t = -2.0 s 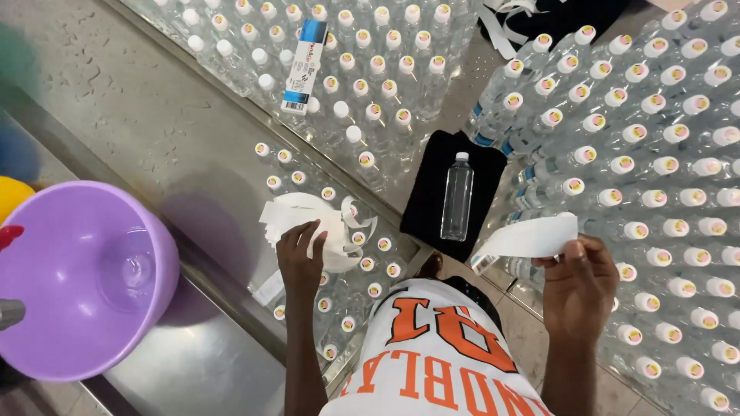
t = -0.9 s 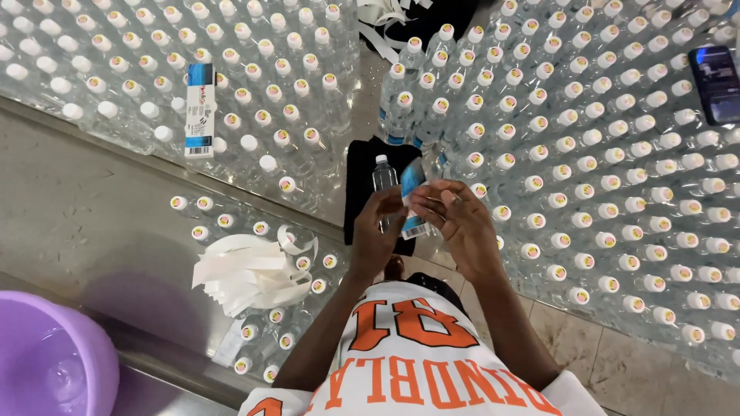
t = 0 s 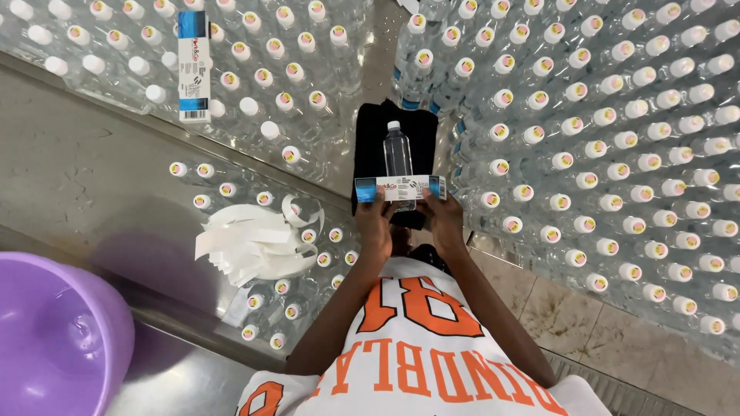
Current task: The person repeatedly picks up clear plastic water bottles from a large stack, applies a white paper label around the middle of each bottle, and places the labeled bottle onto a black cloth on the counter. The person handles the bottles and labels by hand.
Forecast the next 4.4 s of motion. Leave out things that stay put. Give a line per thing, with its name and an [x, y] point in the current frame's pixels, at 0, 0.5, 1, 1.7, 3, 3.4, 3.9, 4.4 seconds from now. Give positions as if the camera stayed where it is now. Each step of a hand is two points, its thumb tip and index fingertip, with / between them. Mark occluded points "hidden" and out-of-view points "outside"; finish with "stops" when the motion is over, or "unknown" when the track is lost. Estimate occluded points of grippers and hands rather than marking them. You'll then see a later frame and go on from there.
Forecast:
clear water bottle with white cap: [398, 164] [398, 164] [398, 164] [398, 164] [392, 171] [385, 175] [391, 187] [502, 174]
blue and white bottle label: [400, 188] [399, 192] [398, 192] [398, 193] [422, 183] [418, 187] [409, 216] [445, 174]
left hand: [381, 188]/[378, 185] [381, 193]/[369, 188] [380, 194]/[364, 188] [385, 193]/[382, 196] [381, 142]/[367, 137] [405, 158]/[383, 153] [430, 185]/[391, 150] [458, 210]/[435, 176]
right hand: [425, 186]/[424, 192] [419, 187]/[422, 193] [419, 189]/[421, 191] [412, 191]/[416, 200] [424, 206]/[469, 165] [410, 213]/[432, 168] [445, 207]/[449, 176] [496, 170]/[550, 144]

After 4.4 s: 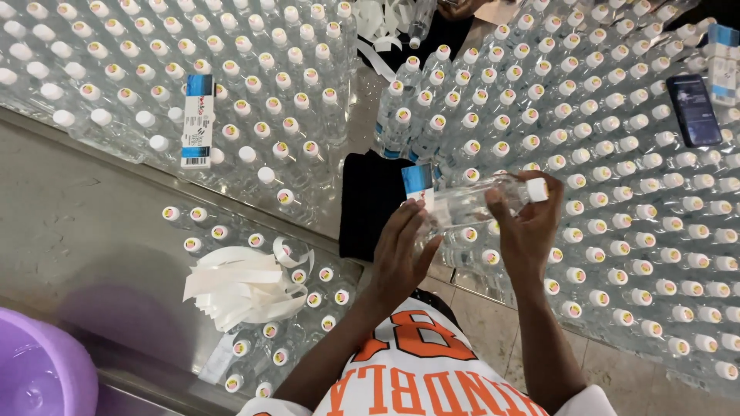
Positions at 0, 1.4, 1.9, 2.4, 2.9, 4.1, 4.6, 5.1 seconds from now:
clear water bottle with white cap: [480, 202] [443, 163] hidden hidden hidden hidden hidden hidden
clear water bottle with white cap: [319, 170] [319, 170] [319, 170] [319, 170] [321, 166] [374, 198] [355, 205] [385, 199]
blue and white bottle label: [198, 120] [198, 120] [198, 120] [198, 120] [198, 122] [315, 151] [336, 153] [366, 186]
left hand: [444, 237]/[423, 206] [404, 220]/[388, 167] [356, 163]/[357, 144] [207, 168]/[202, 158] [196, 164]/[193, 160] [286, 203]/[275, 191] [301, 202]/[292, 190] [338, 203]/[327, 185]
right hand: [475, 199]/[517, 177] [430, 171]/[439, 139] [436, 172]/[432, 149] [356, 205]/[359, 184] [308, 172]/[322, 142] [365, 201]/[383, 183] [347, 209]/[368, 191] [397, 202]/[399, 192]

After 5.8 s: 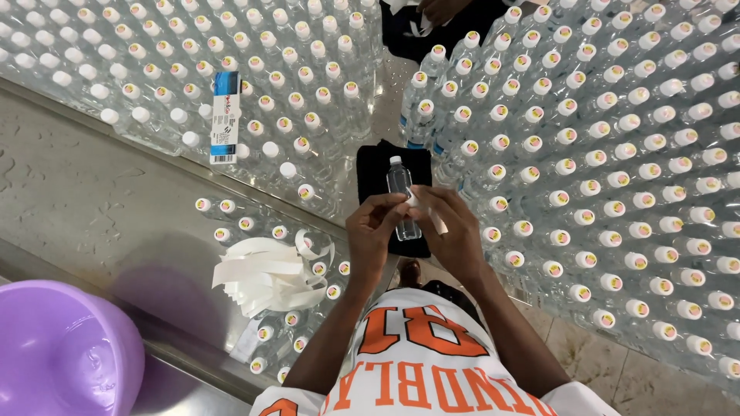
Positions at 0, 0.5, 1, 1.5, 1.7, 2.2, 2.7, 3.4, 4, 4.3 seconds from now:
blue and white bottle label: [423, 208] [429, 215] [406, 205] [404, 218] [417, 203] [412, 203] [405, 201] [459, 215] [411, 226] [407, 221]
white label backing strip: hidden hidden hidden hidden hidden hidden [363, 194] [202, 128] [235, 279] [230, 268]
left hand: [403, 204]/[403, 195] [420, 211]/[418, 202] [368, 192]/[363, 173] [398, 201]/[385, 176] [385, 207]/[377, 191] [408, 214]/[409, 197] [331, 180]/[344, 181] [157, 129]/[176, 126] [206, 304]/[209, 300] [326, 253]/[318, 235]
right hand: [410, 210]/[414, 188] [425, 205]/[423, 198] [438, 220]/[443, 218] [421, 203]/[422, 199] [443, 194]/[438, 190] [418, 210]/[413, 205] [434, 211]/[427, 209] [491, 222]/[487, 216] [439, 221]/[433, 216] [430, 215]/[424, 214]

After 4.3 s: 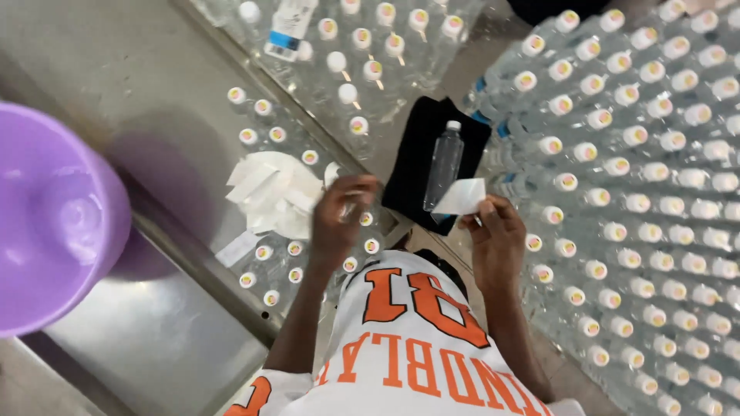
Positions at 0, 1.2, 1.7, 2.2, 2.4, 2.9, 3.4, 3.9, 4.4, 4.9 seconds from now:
blue and white bottle label: [459, 199] [466, 193] [446, 190] [445, 194] [444, 193] [444, 192] [443, 191] [464, 205] [467, 204] [459, 225]
left hand: [365, 202]/[363, 179] [446, 195]/[448, 184] [429, 189]/[425, 193] [428, 193]/[428, 192] [428, 192]/[427, 190] [429, 190]/[427, 195] [426, 188]/[423, 193] [433, 181]/[396, 155] [458, 160]/[433, 140] [470, 178]/[453, 156]
right hand: [488, 203]/[481, 199] [488, 196]/[484, 195] [475, 196]/[471, 199] [470, 198]/[466, 202] [470, 197]/[465, 202] [466, 196]/[463, 200] [449, 191]/[458, 198] [455, 222]/[483, 207] [445, 228]/[474, 202] [466, 226]/[459, 192]

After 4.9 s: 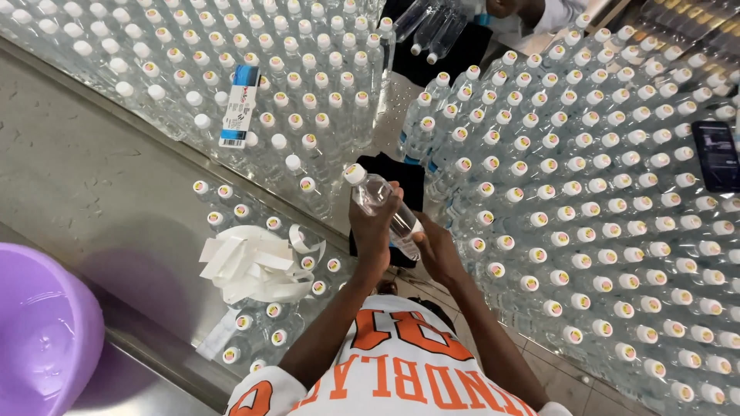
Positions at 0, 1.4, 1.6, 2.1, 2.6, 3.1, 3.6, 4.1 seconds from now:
clear water bottle with white cap: [385, 210] [451, 212] [449, 217] hidden hidden hidden hidden hidden
clear water bottle with white cap: [319, 203] [319, 203] [319, 203] [319, 203] [319, 203] [319, 201] [388, 201] [377, 209]
left hand: [401, 192]/[384, 180] [424, 258]/[407, 222] [403, 256]/[388, 226] [403, 215]/[395, 195] [385, 216]/[388, 169] [245, 166]/[238, 140] [239, 153]/[241, 143] [229, 138]/[232, 135]
right hand: [414, 235]/[405, 214] [445, 219]/[463, 183] [435, 218]/[448, 185] [440, 210]/[454, 184] [391, 179]/[389, 147] [310, 212]/[316, 174] [368, 191]/[392, 190] [364, 210]/[385, 199]

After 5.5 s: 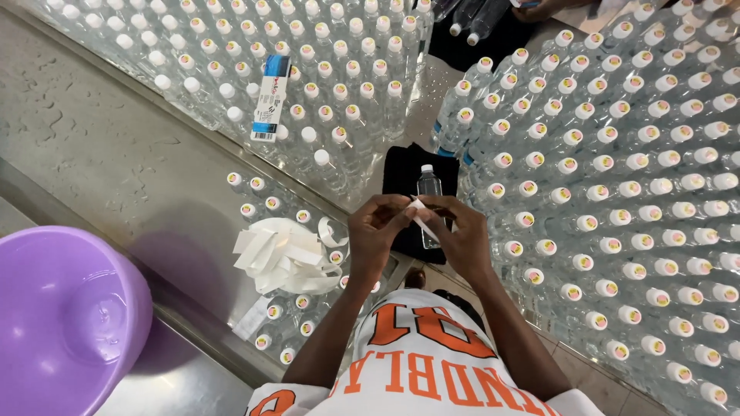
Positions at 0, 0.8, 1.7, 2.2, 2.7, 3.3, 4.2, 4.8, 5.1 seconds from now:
blue and white bottle label: [424, 220] [430, 214] [442, 205] [429, 224] [435, 225] [435, 215] [411, 242] [425, 222] [426, 223]
white label backing strip: hidden hidden hidden [416, 224] [303, 234] [264, 251] hidden hidden hidden
left hand: [416, 209]/[409, 199] [399, 206]/[392, 190] [423, 219]/[422, 205] [418, 215]/[429, 217] [257, 230]/[268, 233] [344, 228]/[339, 208] [418, 230]/[408, 193] [443, 257]/[444, 256] [424, 221]/[418, 226]
right hand: [417, 213]/[421, 201] [449, 211]/[450, 217] [450, 213]/[450, 212] [435, 224]/[429, 225] [492, 219]/[484, 219] [468, 199]/[460, 200] [426, 227]/[430, 224] [452, 223]/[455, 229] [449, 225]/[453, 230]

